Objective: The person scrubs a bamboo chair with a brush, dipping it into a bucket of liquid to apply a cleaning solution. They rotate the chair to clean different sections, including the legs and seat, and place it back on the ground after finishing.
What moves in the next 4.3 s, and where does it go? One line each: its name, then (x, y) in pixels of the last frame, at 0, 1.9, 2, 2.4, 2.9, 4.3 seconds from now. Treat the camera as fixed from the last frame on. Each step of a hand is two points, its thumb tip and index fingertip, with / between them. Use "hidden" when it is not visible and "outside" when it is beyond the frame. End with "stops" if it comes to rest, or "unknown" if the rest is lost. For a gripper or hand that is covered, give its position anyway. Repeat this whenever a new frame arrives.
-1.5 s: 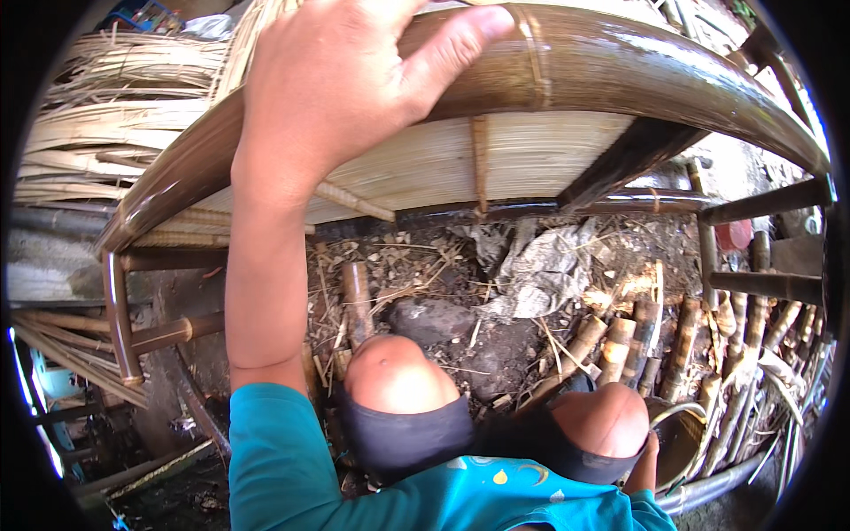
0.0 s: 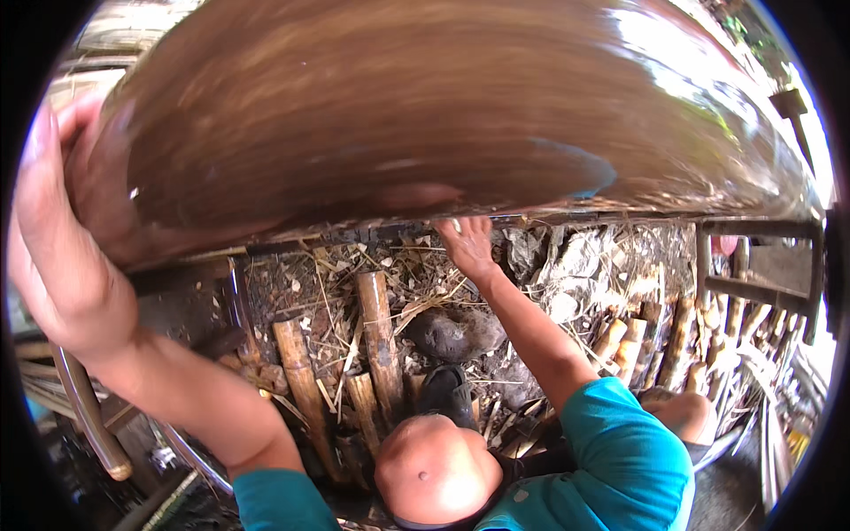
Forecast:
scrubbing wad of pale fibre and steel wool: hidden (516, 217) (565, 227) (587, 219) (739, 222) (620, 220)
left hand: (38, 163)/(89, 94) (35, 177)/(74, 134) (43, 163)/(87, 120) (49, 166)/(90, 121) (50, 169)/(88, 125) (51, 152)/(83, 128)
right hand: (453, 230)/(459, 217) (531, 216)/(538, 217) (559, 229)/(569, 227) (595, 229)/(596, 228) (707, 199)/(720, 205) (603, 212)/(631, 221)

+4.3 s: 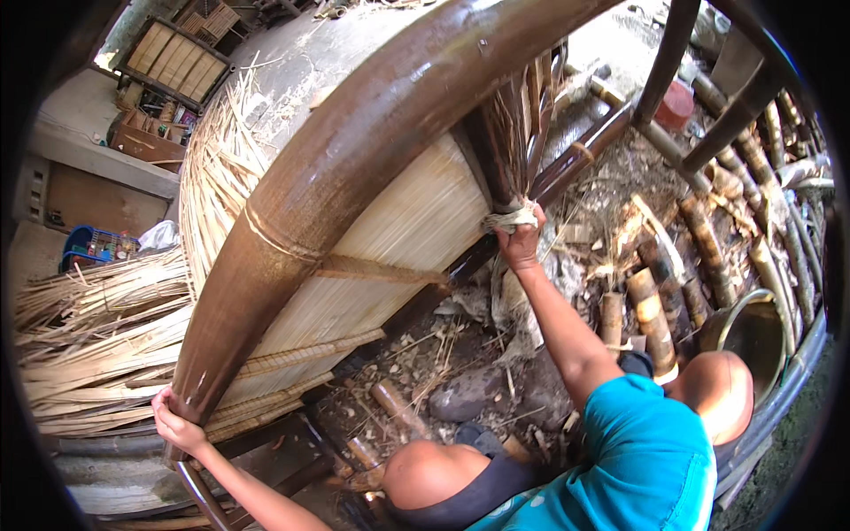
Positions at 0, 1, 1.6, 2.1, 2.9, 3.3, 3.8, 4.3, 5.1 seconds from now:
scrubbing wad of pale fibre and steel wool: (513, 216) (276, 183) (286, 352) (338, 381) (388, 346) (374, 349) (430, 310) (520, 257) (709, 253)
left hand: (161, 399)/(169, 386) (171, 380)/(182, 363) (172, 398)/(173, 382) (165, 407)/(176, 404) (168, 429)/(185, 425) (170, 428)/(169, 405) (165, 430)/(162, 404) (165, 418)/(164, 402) (594, 26)/outside
right hand: (496, 223)/(520, 208) (281, 192)/(306, 159) (311, 370)/(296, 375) (358, 377)/(346, 376) (399, 357)/(382, 360) (392, 351)/(377, 350) (442, 321)/(437, 320) (524, 280)/(520, 272) (707, 356)/(708, 360)

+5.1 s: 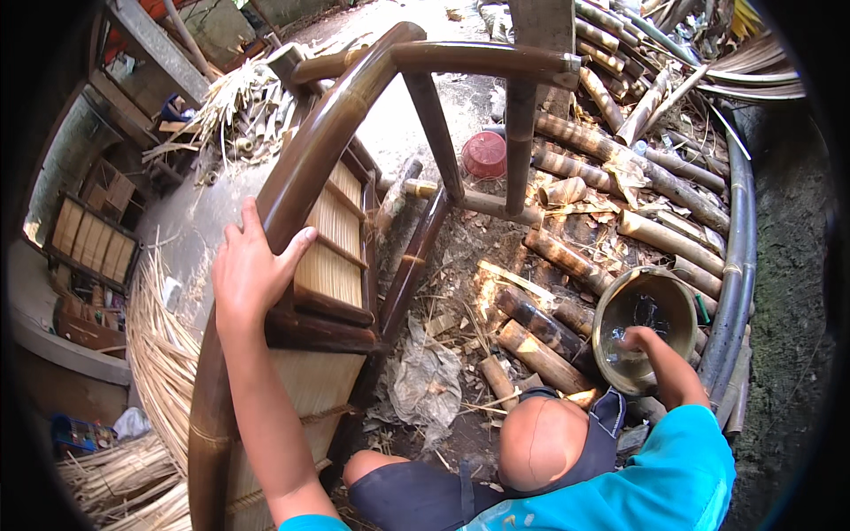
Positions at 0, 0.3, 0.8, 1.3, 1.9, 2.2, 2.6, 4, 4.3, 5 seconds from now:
scrubbing wad of pale fibre and steel wool: (533, 291) (603, 243) (511, 172) (525, 200) (515, 133) (517, 138) (525, 160) (464, 175) (451, 174) (406, 102)
left hand: (299, 236)/(239, 206) (316, 188)/(256, 166) (314, 187)/(264, 171) (310, 182)/(268, 167) (294, 187)/(255, 174) (291, 186)/(256, 175) (295, 190)/(259, 177) (297, 193)/(267, 172) (310, 196)/(273, 163) (309, 206)/(267, 170)
right hand: (618, 344)/(623, 344) (615, 229)/(605, 226) (508, 174)/(498, 172) (510, 193)/(518, 192) (526, 139)/(513, 135) (525, 148)/(514, 136) (527, 172)/(518, 162) (464, 173)/(456, 169) (445, 171)/(461, 159) (409, 118)/(402, 110)

